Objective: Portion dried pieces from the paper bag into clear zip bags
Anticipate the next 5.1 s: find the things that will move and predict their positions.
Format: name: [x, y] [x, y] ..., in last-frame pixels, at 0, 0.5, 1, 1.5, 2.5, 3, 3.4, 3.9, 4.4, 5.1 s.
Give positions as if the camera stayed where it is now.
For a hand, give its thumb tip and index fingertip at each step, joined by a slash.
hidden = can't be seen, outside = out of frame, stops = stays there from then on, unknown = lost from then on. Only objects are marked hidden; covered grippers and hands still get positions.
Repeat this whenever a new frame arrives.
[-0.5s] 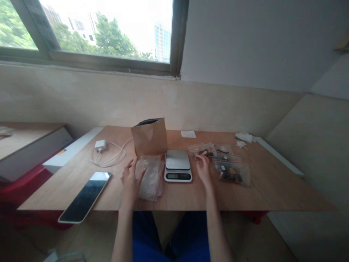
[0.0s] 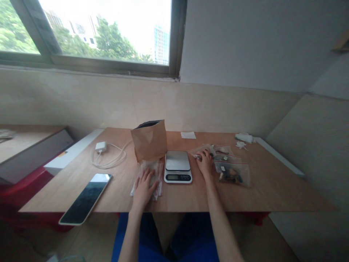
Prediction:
empty clear zip bag: [149, 175] [142, 182] stops
clear zip bag for brown dried pieces: [202, 153] [187, 170] [176, 182] [164, 175] [171, 184] [179, 184] [174, 188] [170, 190] [166, 187] [161, 184]
left hand: [155, 180]/[153, 171] [165, 170]/[165, 163] [170, 171]/[167, 179] [163, 169]/[166, 175] [173, 176]/[171, 185] [153, 175]/[162, 185] [161, 175]/[173, 173] [160, 175]/[167, 172] [159, 170]/[164, 174] [154, 173]/[158, 177]
right hand: [198, 159]/[196, 155] [202, 163]/[199, 161] [185, 167]/[190, 166] [164, 177]/[165, 185] [170, 180]/[170, 189] [195, 173]/[193, 184] [191, 177]/[193, 179] [173, 184]/[171, 169] [171, 182]/[170, 180] [159, 195]/[155, 179]

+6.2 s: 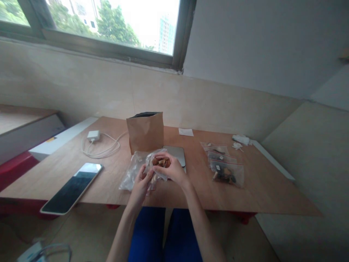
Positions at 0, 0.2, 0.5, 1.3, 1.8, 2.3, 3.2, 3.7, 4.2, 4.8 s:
brown paper bag: [146, 132] [146, 132] [146, 132] [146, 132] [146, 135] [147, 139] [144, 144] stops
clear zip bag for brown dried pieces: [153, 165] [154, 164] [151, 161] [146, 163] stops
handful of brown dried pieces: [162, 162] [164, 159] [170, 148] [157, 110] [159, 112] [163, 115] [162, 126] [158, 129] hidden hidden
left hand: [155, 169]/[152, 164] [153, 166]/[153, 165] [144, 164]/[147, 163] [142, 170]/[145, 166] stops
right hand: [153, 168]/[153, 157] [155, 162]/[156, 153] [162, 150]/[165, 141] [152, 113]/[153, 107] [152, 116]/[153, 112] [152, 120]/[153, 120] [152, 132]/[150, 131] [154, 114]/[154, 122] [146, 122]/[148, 128] [150, 118]/[147, 125]

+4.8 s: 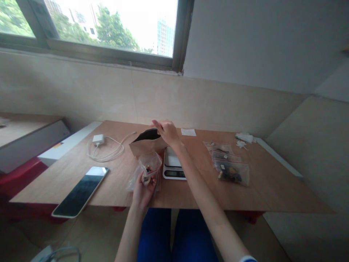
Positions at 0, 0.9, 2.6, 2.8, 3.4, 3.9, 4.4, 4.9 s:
brown paper bag: [148, 144] [148, 143] [149, 136] stops
clear zip bag for brown dried pieces: [149, 166] [149, 165] [155, 163] [156, 163] [154, 164] [152, 164] stops
pale dried slices: hidden hidden hidden hidden [160, 162] [158, 166] [162, 149] [151, 119]
left hand: [146, 172]/[148, 169] [146, 172]/[148, 169] [155, 177]/[152, 163] [154, 174]/[151, 162] [152, 173]/[149, 162] stops
right hand: [153, 120]/[151, 127] [154, 129]/[156, 135] unknown

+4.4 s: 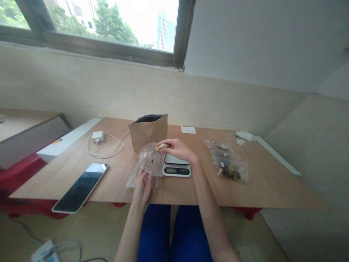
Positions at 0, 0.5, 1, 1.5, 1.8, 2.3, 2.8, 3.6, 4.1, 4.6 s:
pale dried slices: [162, 146] [151, 116] [147, 120] hidden hidden hidden hidden hidden hidden hidden
small bunch of brown dried pieces: hidden hidden hidden hidden hidden hidden hidden [156, 158] [167, 123] [155, 116]
right hand: [160, 150]/[155, 146] [150, 117]/[146, 115] [149, 119]/[149, 117] [150, 122]/[147, 123] [167, 133]/[161, 131] [152, 166]/[148, 159] [148, 171]/[147, 161] [151, 163]/[156, 156] [160, 124]/[169, 121] [151, 117]/[154, 112]

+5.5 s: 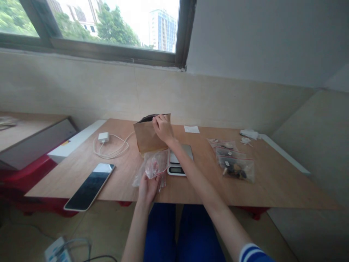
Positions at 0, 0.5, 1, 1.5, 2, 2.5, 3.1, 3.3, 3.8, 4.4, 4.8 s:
clear zip bag for brown dried pieces: [155, 164] [155, 165] [160, 172] [176, 174] [179, 185] [166, 177] [167, 168] [164, 167] [155, 168] [154, 166] [151, 171]
clear zip bag of dark and tan pieces: [238, 170] [238, 170] [238, 170] [238, 170] [238, 170] [238, 170] [238, 170] [238, 170] [238, 170] [239, 168] [220, 161]
right hand: [153, 118]/[152, 124] [166, 123]/[162, 119] [175, 162]/[175, 158] [192, 164]/[189, 165] [196, 166]/[193, 166] [172, 185]/[171, 183] [173, 176]/[173, 179] [176, 173]/[174, 173] [220, 177]/[218, 169] [227, 178]/[228, 170] [224, 173]/[218, 163]

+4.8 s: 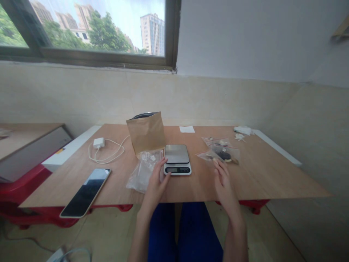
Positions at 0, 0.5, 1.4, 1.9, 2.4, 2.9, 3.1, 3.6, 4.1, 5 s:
clear zip bag of dark and tan pieces: [212, 157] [181, 178] [176, 173] [177, 175] [182, 179] [182, 174] [180, 174] [177, 178] [174, 173] [166, 173]
left hand: [168, 171]/[168, 160] [177, 175]/[172, 178] [177, 170]/[177, 176] [176, 170]/[176, 178] [166, 170]/[165, 179] [171, 168]/[177, 170] [168, 167]/[177, 166] [166, 167]/[169, 163] [174, 172]/[171, 171] [160, 164]/[161, 163]
right hand: [216, 169]/[211, 160] [201, 175]/[191, 166] [177, 174]/[174, 172] [179, 172]/[174, 175] [198, 166]/[193, 168] [203, 166]/[193, 167] [197, 165]/[189, 164] [186, 170]/[181, 167] [176, 173]/[177, 159] [177, 168]/[176, 160]

